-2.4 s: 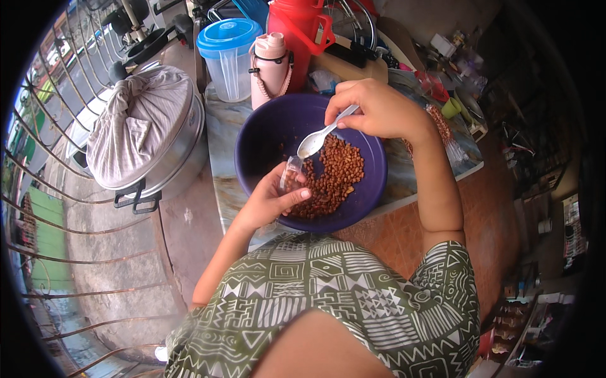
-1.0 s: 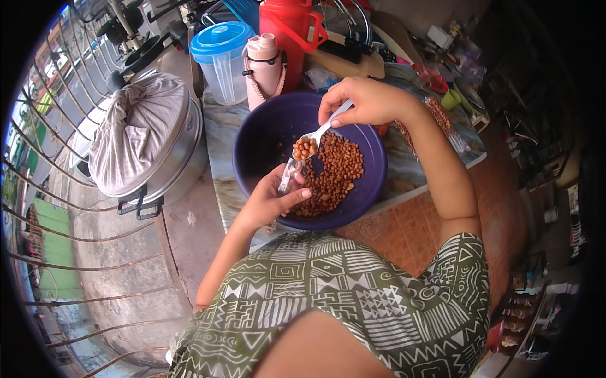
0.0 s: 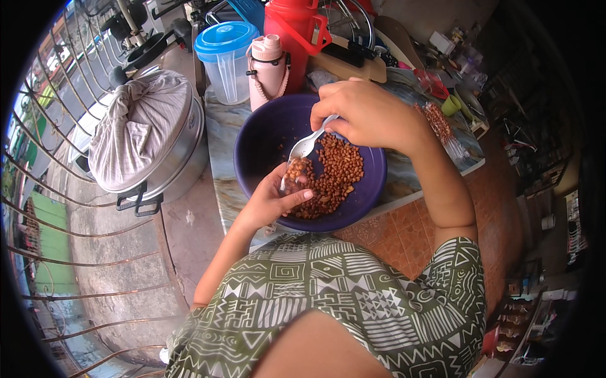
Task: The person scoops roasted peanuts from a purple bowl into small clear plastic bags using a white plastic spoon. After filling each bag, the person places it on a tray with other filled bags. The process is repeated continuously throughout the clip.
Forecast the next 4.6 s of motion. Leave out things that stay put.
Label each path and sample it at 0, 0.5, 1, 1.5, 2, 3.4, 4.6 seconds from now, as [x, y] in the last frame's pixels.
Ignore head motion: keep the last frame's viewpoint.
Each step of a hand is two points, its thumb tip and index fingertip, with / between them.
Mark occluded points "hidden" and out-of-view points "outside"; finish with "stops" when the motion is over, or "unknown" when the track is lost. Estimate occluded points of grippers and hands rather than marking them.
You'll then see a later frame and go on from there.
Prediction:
white plastic spoon: [312, 140] [317, 165] [307, 197] [329, 135] [319, 137] [342, 174] [322, 139]
narrow clear plastic bag: [293, 179] [285, 174] [280, 172] [292, 176] [294, 177] [292, 175] [299, 179]
left hand: [313, 191]/[304, 175] [301, 180]/[296, 179] [297, 176]/[291, 177] [308, 186]/[300, 182] [312, 190]/[304, 181] [308, 184]/[301, 180] [317, 188]/[309, 180]
right hand: [331, 127]/[323, 124] [328, 161]/[323, 156] [316, 194]/[309, 191] [348, 131]/[341, 128] [335, 128]/[327, 124] [348, 173]/[343, 170] [340, 129]/[333, 127]

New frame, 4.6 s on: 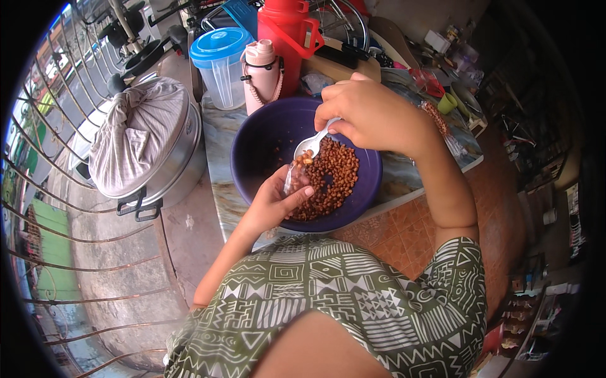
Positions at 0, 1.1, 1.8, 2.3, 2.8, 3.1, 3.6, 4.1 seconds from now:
white plastic spoon: [315, 141] [320, 182] [321, 139] [315, 141] [353, 164] [338, 162] [308, 175] [321, 163]
narrow clear plastic bag: [294, 180] [283, 176] [294, 179] [295, 177] [279, 182] [245, 198] [260, 213] [286, 183]
left hand: [313, 189]/[305, 182] [300, 183]/[292, 180] [312, 187]/[305, 181] [312, 187]/[304, 181] [294, 185]/[291, 183] [252, 175]/[248, 171] [270, 185]/[263, 186] [305, 190]/[294, 188]
right hand: [333, 130]/[326, 128] [329, 181]/[322, 177] [340, 130]/[331, 126] [334, 131]/[327, 126] [370, 158]/[360, 156] [356, 157]/[348, 154] [321, 172]/[315, 168] [336, 162]/[330, 157]

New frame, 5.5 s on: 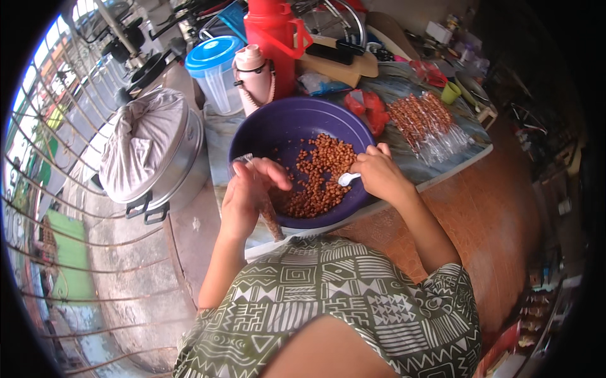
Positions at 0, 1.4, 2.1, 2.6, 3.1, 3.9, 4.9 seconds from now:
white plastic spoon: [349, 178] [366, 175] stops
narrow clear plastic bag: [267, 213] [442, 112] hidden hidden hidden hidden hidden
narrow clear plastic bag: hidden hidden hidden hidden [354, 115] [416, 137] [421, 200]
left hand: [234, 165]/[281, 179] [392, 227]/[384, 214] [359, 256]/[349, 251] [343, 305]/[332, 305] [357, 266]/[347, 254] [413, 181]/[402, 170] [423, 209]/[419, 205]
right hand: [364, 173]/[356, 174] [446, 108]/[447, 109] [419, 133]/[418, 126] [354, 124]/[353, 121] [348, 119]/[345, 113] [417, 128]/[410, 131] [428, 201]/[425, 196]

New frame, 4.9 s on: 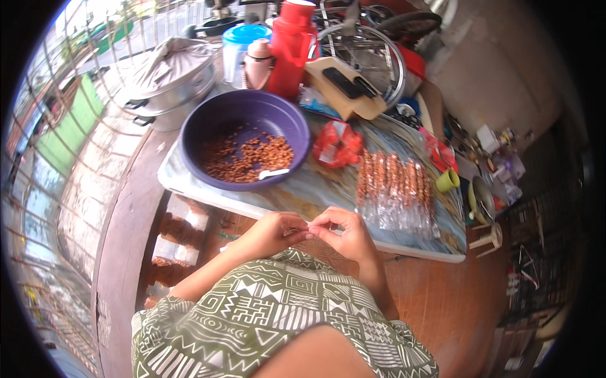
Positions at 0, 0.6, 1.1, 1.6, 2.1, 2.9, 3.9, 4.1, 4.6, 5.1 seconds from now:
white plastic spoon: [274, 173] [274, 173] [274, 173] [274, 173] [274, 173] [274, 173] [292, 152] [295, 140] [288, 137] [280, 178]
narrow clear plastic bag: [309, 226] [212, 181] [194, 156] [195, 133] [200, 128] [194, 138] [199, 134] [201, 133] [195, 126] [205, 136]
left hand: [307, 237]/[307, 231] [212, 184]/[208, 185] [193, 162]/[194, 156] [184, 138]/[184, 134] [177, 129]/[178, 133] [152, 155]/[161, 117] [196, 139]/[203, 144] [197, 140]/[203, 145] [190, 131]/[198, 140] [195, 142]/[203, 148]
right hand: [312, 229]/[312, 223] [210, 175]/[216, 177] [204, 154]/[204, 152] [213, 133]/[214, 130] [248, 125]/[250, 124] [234, 134]/[234, 129] [303, 152]/[306, 153] [305, 137]/[305, 138] [302, 141]/[297, 137] [295, 175]/[287, 173]

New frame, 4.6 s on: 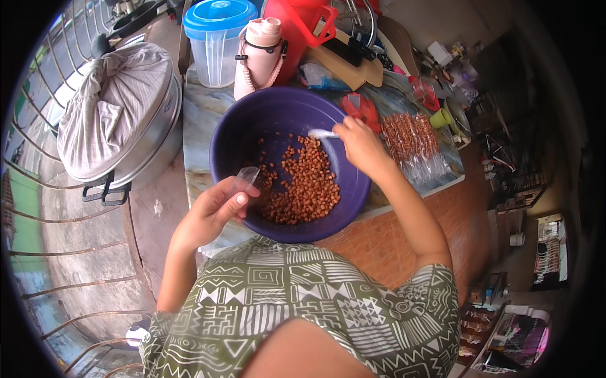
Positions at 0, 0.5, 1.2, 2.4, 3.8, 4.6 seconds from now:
white plastic spoon: [324, 134] [328, 178] [331, 151] [328, 140] [329, 150] [325, 149]
narrow clear plastic bag: [243, 180] [260, 186] [280, 180] [283, 172] [291, 178] [293, 173]
left hand: [248, 195]/[256, 196] [261, 203]/[259, 199] [281, 194]/[281, 201] [275, 177]/[283, 196] [302, 194]/[296, 187] [304, 192]/[298, 186]
right hand: [346, 137]/[338, 133] [347, 173]/[337, 172] [345, 154]/[337, 145] [346, 140]/[338, 133] [346, 146]/[337, 140] [342, 144]/[334, 136]

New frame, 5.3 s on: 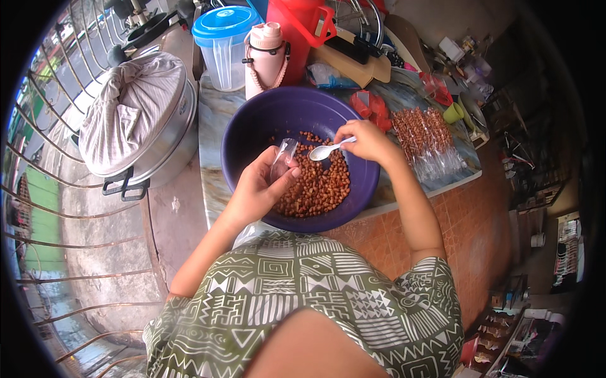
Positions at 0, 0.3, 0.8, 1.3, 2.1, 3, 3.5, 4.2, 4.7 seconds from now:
white plastic spoon: [329, 148] [314, 187] [338, 141] [329, 129] [327, 131] [309, 177] [337, 129] [329, 132] [325, 132]
narrow clear plastic bag: [283, 160] [284, 159] [290, 161] [294, 164] [301, 160] [281, 155] [296, 165] stops
left hand: [298, 170]/[292, 169] [296, 171]/[291, 168] [301, 173]/[296, 174] [306, 180]/[299, 178] [310, 177]/[302, 173] [301, 167]/[293, 166] [312, 181]/[303, 178] [314, 183]/[304, 176] [313, 179]/[305, 171]
right hand: [341, 147]/[337, 141] [315, 193]/[308, 190] [355, 140]/[347, 135] [348, 126]/[338, 119] [345, 126]/[337, 120] [317, 175]/[309, 172] [357, 124]/[347, 121] [348, 122]/[340, 119] [345, 121]/[336, 116]

